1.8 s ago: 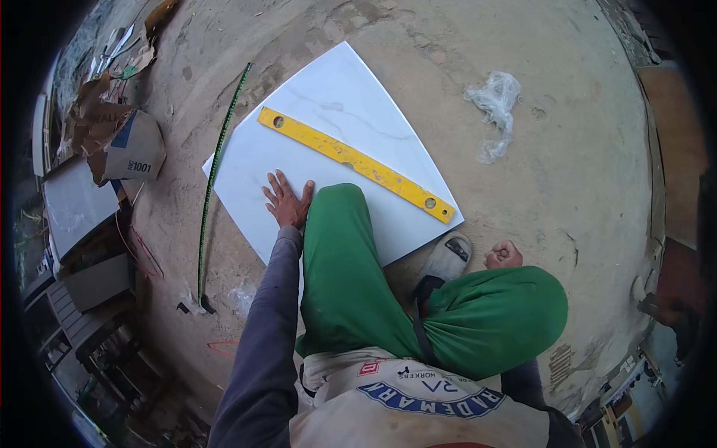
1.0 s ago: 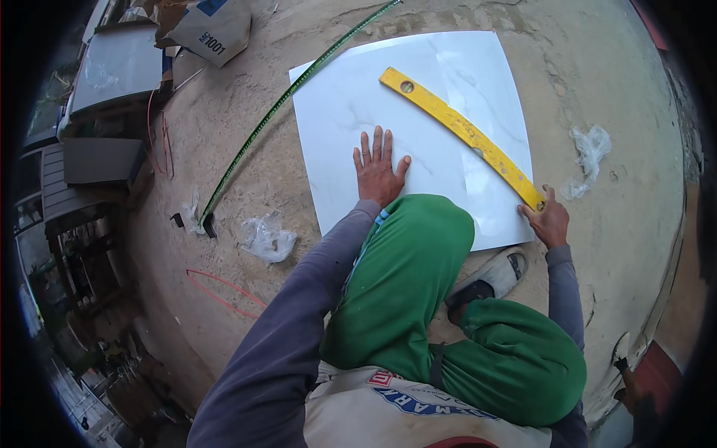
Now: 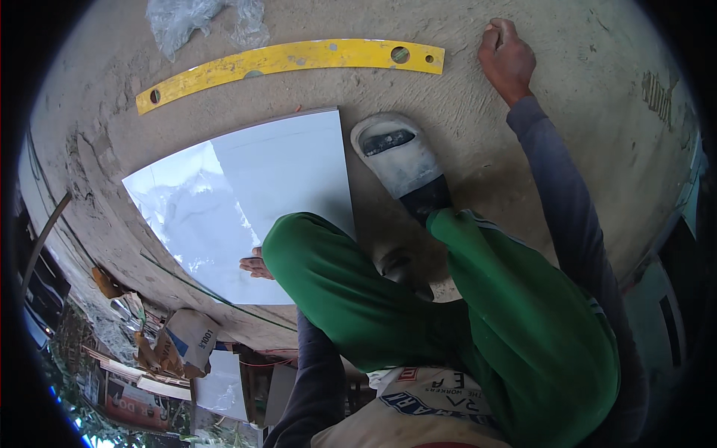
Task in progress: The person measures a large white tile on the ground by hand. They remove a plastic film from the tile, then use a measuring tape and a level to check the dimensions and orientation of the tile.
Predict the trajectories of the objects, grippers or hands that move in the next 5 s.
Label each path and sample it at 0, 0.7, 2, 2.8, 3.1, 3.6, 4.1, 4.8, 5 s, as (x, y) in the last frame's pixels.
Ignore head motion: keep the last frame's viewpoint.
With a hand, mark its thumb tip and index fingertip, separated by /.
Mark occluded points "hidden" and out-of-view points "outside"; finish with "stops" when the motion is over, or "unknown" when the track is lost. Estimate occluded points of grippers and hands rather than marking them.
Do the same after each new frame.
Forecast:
left hand: (250, 241)/(229, 248) (238, 217)/(213, 225) (413, 376)/(422, 358) (523, 398)/(527, 387) (522, 402)/(525, 394) (408, 430)/(412, 420) (293, 429)/(293, 422) (234, 390)/(237, 383) (234, 386)/(237, 380)
right hand: (488, 31)/(490, 25) (496, 20)/(500, 18) (517, 195)/(527, 189) (595, 376)/(610, 360) (538, 426)/(556, 416) (370, 440)/(365, 424) outside outside (345, 446)/(355, 443)

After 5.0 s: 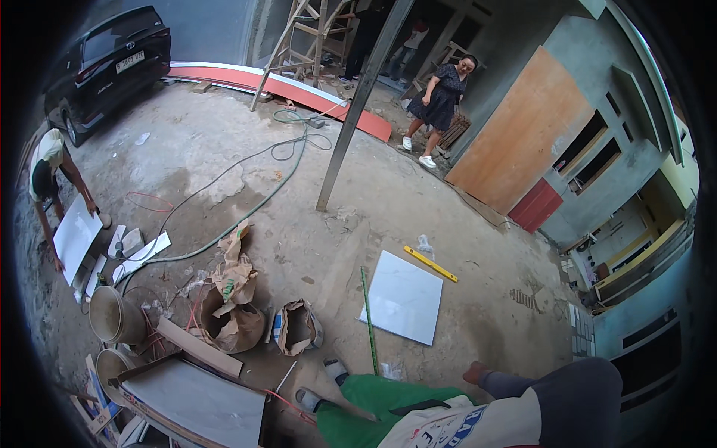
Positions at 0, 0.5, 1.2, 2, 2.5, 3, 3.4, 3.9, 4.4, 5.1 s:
white marble-pattern tile: (199, 401) (199, 401) (199, 401) (204, 407) (200, 400) (202, 377) (215, 370) (251, 373) (292, 382) (388, 371)
left hand: (234, 421)/(240, 419) (238, 445)/(242, 440) (254, 443)/(256, 438) outside/(264, 447) (256, 442)/(261, 439) (267, 412)/(271, 409) (274, 397)/(277, 396) (314, 407)/(320, 398) outside/(333, 438) (381, 436)/(383, 435)
right hand: (464, 381)/(468, 375) (448, 343)/(451, 343) (421, 343)/(425, 343) (248, 394)/(253, 391) (217, 433)/(225, 418) (207, 388)/(212, 378) (213, 375)/(218, 370) (257, 385)/(263, 382) (322, 415)/(328, 417) (435, 364)/(437, 372)

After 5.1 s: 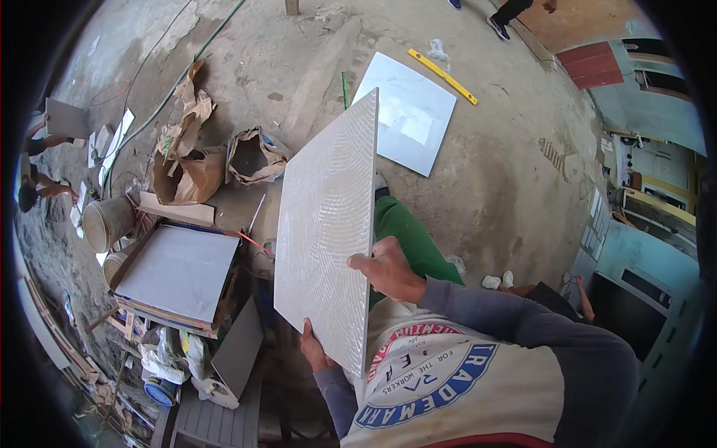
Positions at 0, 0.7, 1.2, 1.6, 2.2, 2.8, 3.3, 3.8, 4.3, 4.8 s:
white marble-pattern tile: (327, 230) (431, 189) (386, 232) (388, 247) (469, 214) (527, 210) (532, 184) (520, 167) (526, 164) (530, 167)
left hand: (306, 318)/(316, 311) (373, 267)/(373, 266) (322, 291)/(321, 287) (324, 298)/(324, 294) (417, 251)/(408, 253) (479, 224)/(470, 222) (497, 206)/(490, 208) (500, 199)/(494, 204) (509, 190)/(503, 195) (520, 195)/(515, 198)
right hand: (356, 257)/(362, 267) (475, 201)/(471, 210) (431, 257)/(427, 262) (430, 273)/(427, 277) (520, 235)/(516, 237) (562, 221)/(560, 222) (553, 190)/(554, 193) (539, 162)/(541, 165) (542, 154)/(539, 155) (556, 168)/(551, 169)

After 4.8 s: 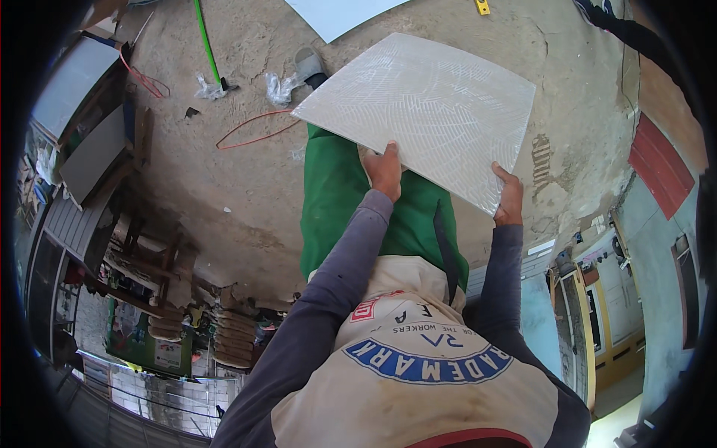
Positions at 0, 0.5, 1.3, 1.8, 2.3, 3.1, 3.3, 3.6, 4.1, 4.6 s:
white marble-pattern tile: (423, 112) (418, 120) (423, 130) (424, 144) (431, 126) (432, 123) (433, 120) (432, 117) (427, 116) (421, 110)
left hand: (390, 142)/(385, 143) (325, 136)/(329, 140) (329, 135)/(328, 139) (324, 131)/(318, 136) (322, 132)/(317, 134) (316, 127)/(311, 132) (318, 127)/(313, 132) (318, 129)/(314, 134) (311, 129)/(311, 136) (351, 148)/(354, 152)
right hand: (495, 163)/(489, 157) (497, 181)/(492, 178) (492, 186)/(489, 183) (486, 186)/(483, 182) (483, 184)/(478, 181) (475, 187)/(471, 187) (475, 187)/(472, 186) (476, 188)/(473, 187) (479, 182)/(476, 182) (460, 176)/(457, 175)

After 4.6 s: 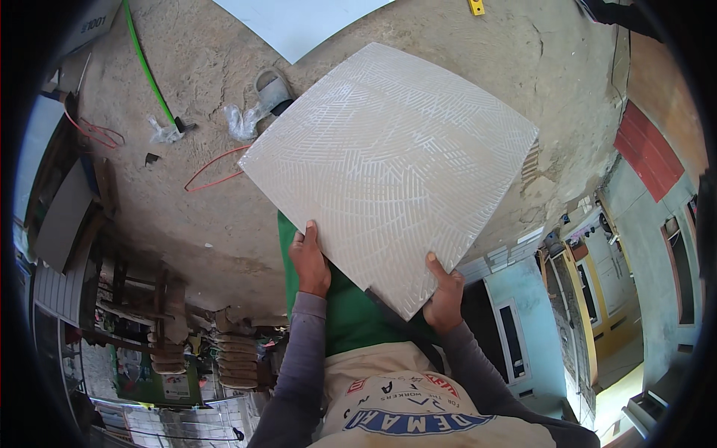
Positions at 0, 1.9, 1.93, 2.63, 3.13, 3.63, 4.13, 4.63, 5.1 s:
white marble-pattern tile: (389, 170) (332, 158) (332, 157) (355, 141) (375, 141) (375, 125) (372, 112) (357, 80) (323, 56)
left hand: (315, 222)/(319, 222) (265, 209)/(273, 208) (263, 211)/(270, 210) (258, 202)/(258, 200) (257, 201)/(267, 200) (269, 181)/(278, 180) (260, 168)/(267, 168) (261, 141)/(266, 138) (243, 126)/(255, 129)
right hand: (434, 257)/(432, 248) (412, 200)/(413, 207) (413, 199)/(412, 206) (465, 180)/(464, 186) (515, 163)/(513, 173) (520, 137)/(519, 144) (522, 111)/(524, 123) (502, 62)/(517, 82) outside

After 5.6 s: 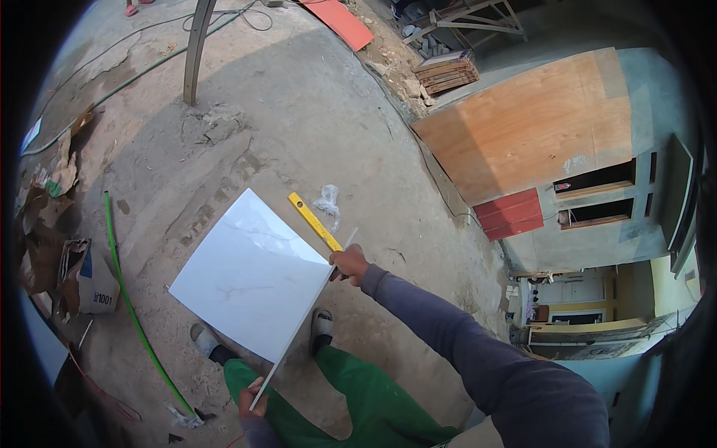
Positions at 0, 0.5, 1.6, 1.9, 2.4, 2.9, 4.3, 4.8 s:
white marble-pattern tile: (303, 319) (282, 318) (241, 298) (247, 285) (249, 284) (250, 291) (270, 281) (270, 281)
clear plastic film: hidden hidden (230, 292) (239, 283) (238, 281) (240, 287) (321, 318) (373, 349)
left hand: (256, 387)/(260, 379) (219, 376)/(233, 377) (172, 323)/(179, 325) (170, 310)/(178, 308) (167, 305)/(176, 302) (172, 300)/(182, 304) (372, 338)/(370, 340) (385, 362)/(384, 361)
right hand: (331, 259)/(335, 264) (303, 248)/(307, 251) (251, 226)/(260, 238) (313, 294)/(323, 301) (307, 323)/(316, 331) (301, 325)/(308, 332) (375, 325)/(372, 333) (371, 355)/(365, 351)

